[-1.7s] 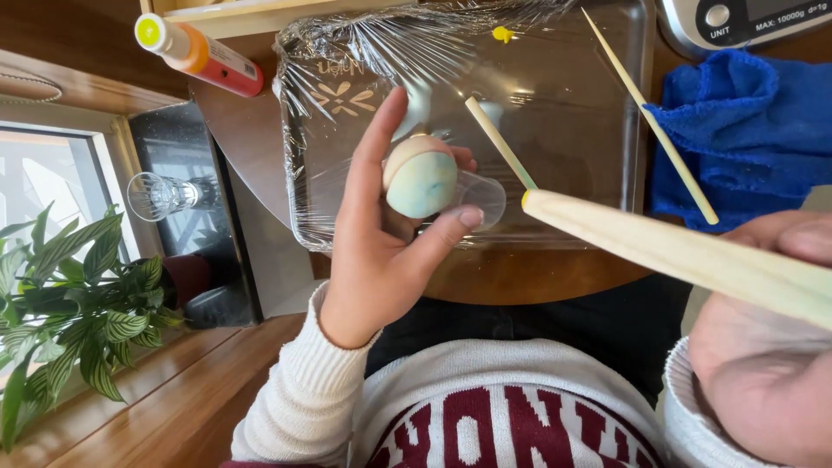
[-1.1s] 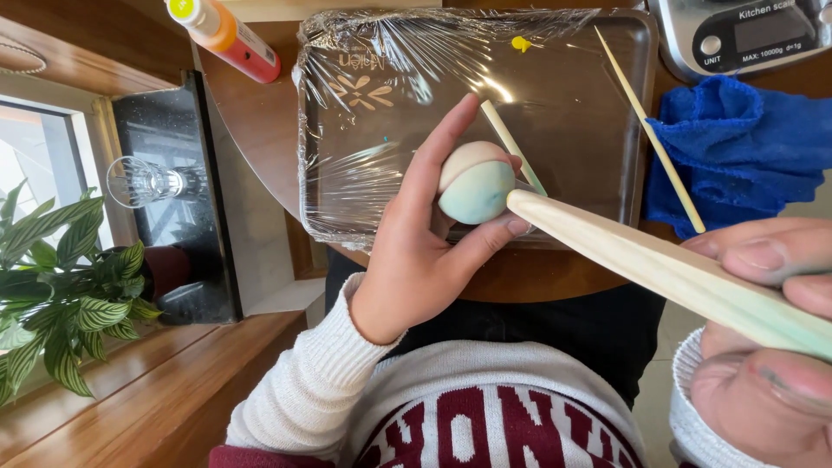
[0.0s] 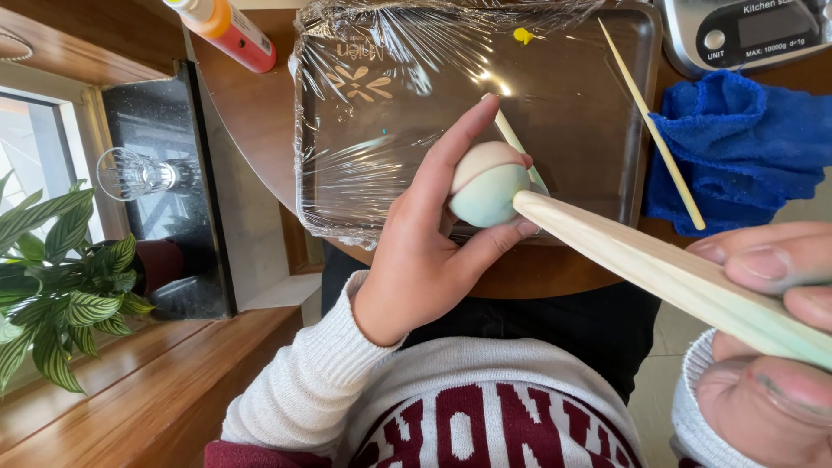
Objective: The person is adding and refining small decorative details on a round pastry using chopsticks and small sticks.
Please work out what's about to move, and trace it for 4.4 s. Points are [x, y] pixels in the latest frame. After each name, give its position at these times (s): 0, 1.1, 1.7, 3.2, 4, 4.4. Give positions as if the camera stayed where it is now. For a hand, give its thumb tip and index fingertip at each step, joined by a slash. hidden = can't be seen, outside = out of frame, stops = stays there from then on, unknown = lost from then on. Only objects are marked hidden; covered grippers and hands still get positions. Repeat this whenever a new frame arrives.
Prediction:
round pink and green pastry: [489, 185] [464, 183] [445, 177] [465, 171] stops
clear plastic pastry stand: hidden [507, 181] [490, 176] hidden hidden hidden
thick tapered wooden shaping stick: [689, 282] [663, 281] [639, 276] [646, 222] [650, 219] [655, 218]
left hand: [534, 223]/[490, 103] [506, 207]/[460, 102] [487, 199]/[435, 101] [494, 187]/[473, 116] [491, 185]/[468, 113] [497, 182]/[477, 119]
right hand: [789, 373]/[788, 363] [740, 374]/[731, 350] [701, 334]/[702, 305] [706, 239]/[701, 214] [708, 241]/[706, 209] [720, 240]/[718, 207]

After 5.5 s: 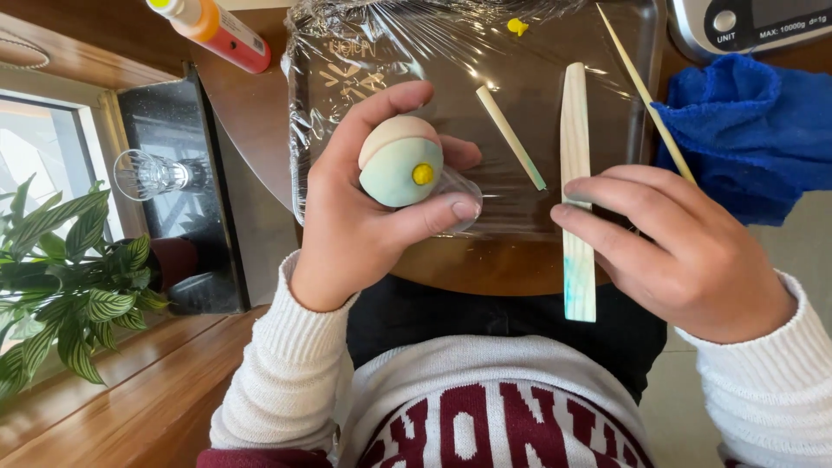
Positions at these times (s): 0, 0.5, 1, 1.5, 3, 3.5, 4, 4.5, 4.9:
round pink and green pastry: [400, 161] [410, 179] [401, 182] [385, 168] stops
clear plastic pastry stand: [455, 198] [429, 192] [406, 186] stops
thick tapered wooden shaping stick: [576, 192] [567, 179] [556, 178] [556, 178] [571, 176] [561, 163] [631, 331] [599, 368] [591, 365]
small yellow dough piece: [422, 174] [445, 196] [430, 211] [376, 205] stops
small yellow dough piece: [516, 26] [516, 26] [516, 26] [514, 39] [751, 264] outside outside [736, 452] [719, 426]
left hand: [473, 208]/[426, 96] [466, 205]/[410, 116] [426, 215]/[378, 119] [336, 244]/[271, 132] [595, 171]/[556, 177] [566, 147]/[554, 75] [659, 375]/[678, 316] [606, 394]/[634, 363] [585, 389]/[609, 362]
right hand: [591, 207]/[559, 207] [586, 203]/[554, 167] [497, 201]/[463, 62] [524, 41]/[514, 30] [769, 263]/[714, 273] outside/[808, 324] outside [761, 455]/[710, 427] [731, 436]/[724, 419]

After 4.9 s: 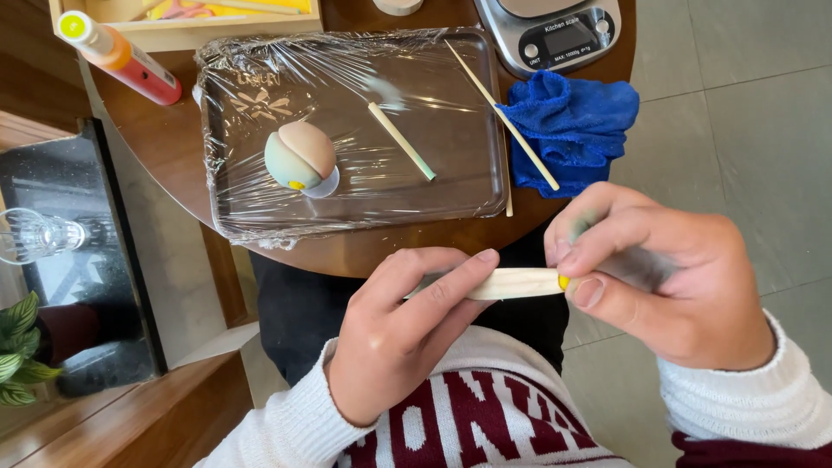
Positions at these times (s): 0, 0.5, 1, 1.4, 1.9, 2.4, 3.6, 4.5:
thick tapered wooden shaping stick: [487, 283] [485, 285] [489, 289] [530, 279] [593, 198] [725, 221] [801, 195] [799, 196]
small yellow dough piece: [564, 281] [552, 286] [556, 290] [490, 299] [555, 219] [614, 228] [716, 172] [691, 170]
blue cloth: [567, 131] [567, 131] [567, 131] [567, 131] [567, 131] [567, 131] [567, 131] [599, 127]
left hand: [482, 294]/[489, 257] [477, 292]/[484, 256] [481, 293]/[485, 256] [503, 293]/[485, 247] [489, 215]/[467, 146] [481, 211]/[514, 183] [610, 146]/[605, 110] [580, 117]/[572, 161]
right hand: [573, 286]/[567, 276] [604, 291]/[572, 254] [619, 269]/[585, 246] [549, 303]/[519, 237] [611, 194]/[591, 155] [766, 236]/[787, 183] outside outside

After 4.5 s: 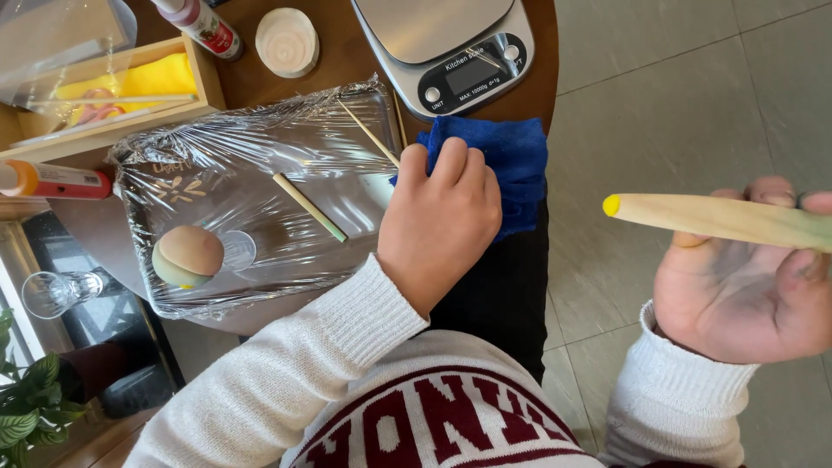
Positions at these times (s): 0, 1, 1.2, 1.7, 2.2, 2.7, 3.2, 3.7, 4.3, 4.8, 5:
round pink and green pastry: [187, 257] [184, 252] [177, 241] [166, 234] [137, 213] [144, 218] [143, 221] [144, 223] stops
clear plastic pastry stand: [235, 251] [194, 279] [189, 267] [203, 248] [217, 227] [222, 230] [222, 230] hidden hidden hidden hidden
thick tapered wooden shaping stick: [747, 221] [420, 160] [405, 158] [410, 163] [384, 174] [313, 208] [290, 207] [281, 230] [251, 231] [229, 238] [224, 242]
small yellow dough piece: [186, 287] [184, 285] [158, 254] [145, 246] hidden hidden hidden hidden hidden [120, 229] hidden
small yellow dough piece: [611, 205] [367, 218] [345, 222] [333, 228] [275, 227] [197, 216] [194, 204] [176, 225] [152, 223] [143, 224] [140, 227]
blue cloth: [501, 169] [346, 134] stops
left hand: [468, 169]/[467, 214] [233, 265]/[91, 221] [210, 268]/[112, 193] [221, 242]/[130, 191] [202, 232]/[142, 175] [208, 237]/[147, 183] [208, 241]/[143, 185] stops
right hand: [795, 257]/[823, 206] [462, 136]/[444, 109] [453, 132]/[432, 108] [439, 152]/[439, 104] [414, 182]/[414, 121] [342, 199]/[330, 135] [325, 244]/[302, 232] [323, 252]/[299, 252] [280, 259]/[254, 242] [261, 259]/[234, 228] [254, 257]/[228, 226]

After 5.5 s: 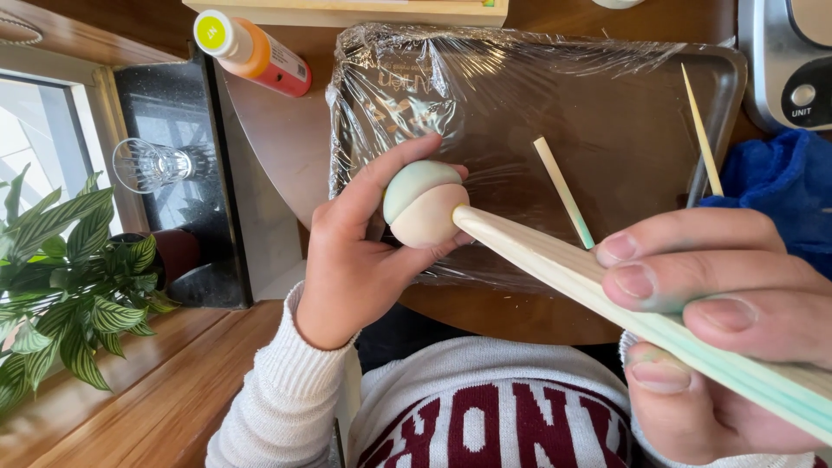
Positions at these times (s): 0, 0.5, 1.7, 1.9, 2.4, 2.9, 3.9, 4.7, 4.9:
round pink and green pastry: [426, 203] [427, 207] [422, 206] [428, 215] [449, 221] [451, 231] [489, 244] stops
clear plastic pastry stand: hidden hidden [464, 207] [469, 212] hidden hidden hidden [493, 228] [493, 228]
thick tapered wooden shaping stick: [637, 303] [640, 309] [756, 213] [730, 165] [620, 152] [586, 163] [609, 183] stops
small yellow dough piece: hidden hidden hidden hidden [408, 220] [414, 241] [520, 272] stops
small yellow dough piece: [456, 214] [458, 221] [454, 217] [460, 230] [487, 223] [491, 221] [462, 222] stops
blue cloth: [777, 182] [777, 182] [777, 182] [777, 182] [777, 182] [777, 182] [777, 182] outside outside
left hand: [473, 233]/[434, 141] [471, 231]/[434, 145] [474, 239]/[430, 144] [476, 244]/[439, 154] [487, 231]/[446, 166] [456, 257]/[416, 158] [470, 281]/[396, 195] [782, 166]/[767, 201] [769, 185]/[746, 217]
right hand: [658, 340]/[703, 318] [656, 347]/[707, 326] [767, 232]/[796, 172] [710, 190]/[776, 79] [605, 178]/[657, 72] [591, 195]/[611, 120] outside outside outside

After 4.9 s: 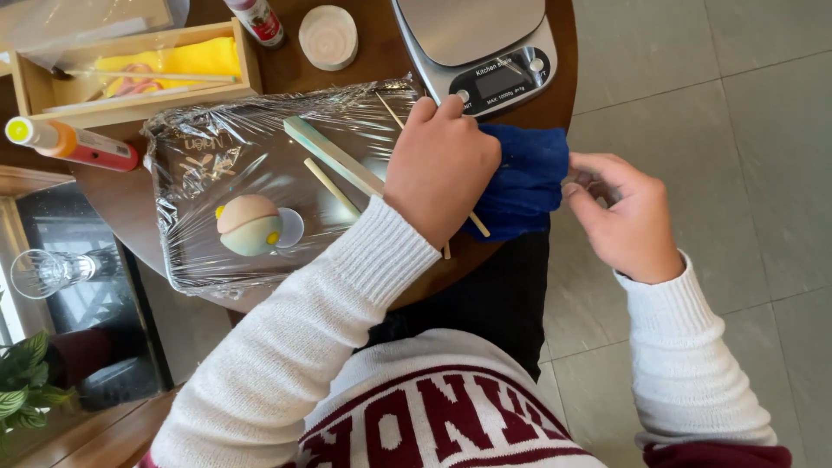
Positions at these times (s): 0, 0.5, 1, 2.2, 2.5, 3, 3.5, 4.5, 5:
pointed bamboo chopstick: [397, 120] [397, 120] [397, 120] [429, 162] [465, 159] [436, 150] [398, 157] [438, 163] [446, 169]
blue cloth: [520, 179] [515, 160] [483, 182] stops
left hand: [469, 154]/[463, 178] [471, 159]/[471, 185] [474, 221]/[485, 202] [190, 321]/[174, 302] [164, 311]/[148, 297] [148, 264]/[124, 249] [156, 259]/[126, 237] [153, 264]/[136, 244] [162, 264]/[143, 241]
right hand: [574, 184]/[563, 160] [535, 186]/[540, 174] [570, 193]/[567, 177] [432, 138]/[454, 172] [471, 134]/[490, 163] [440, 131]/[454, 160] [390, 128]/[413, 153] [447, 200]/[482, 235] [455, 252]/[473, 233]

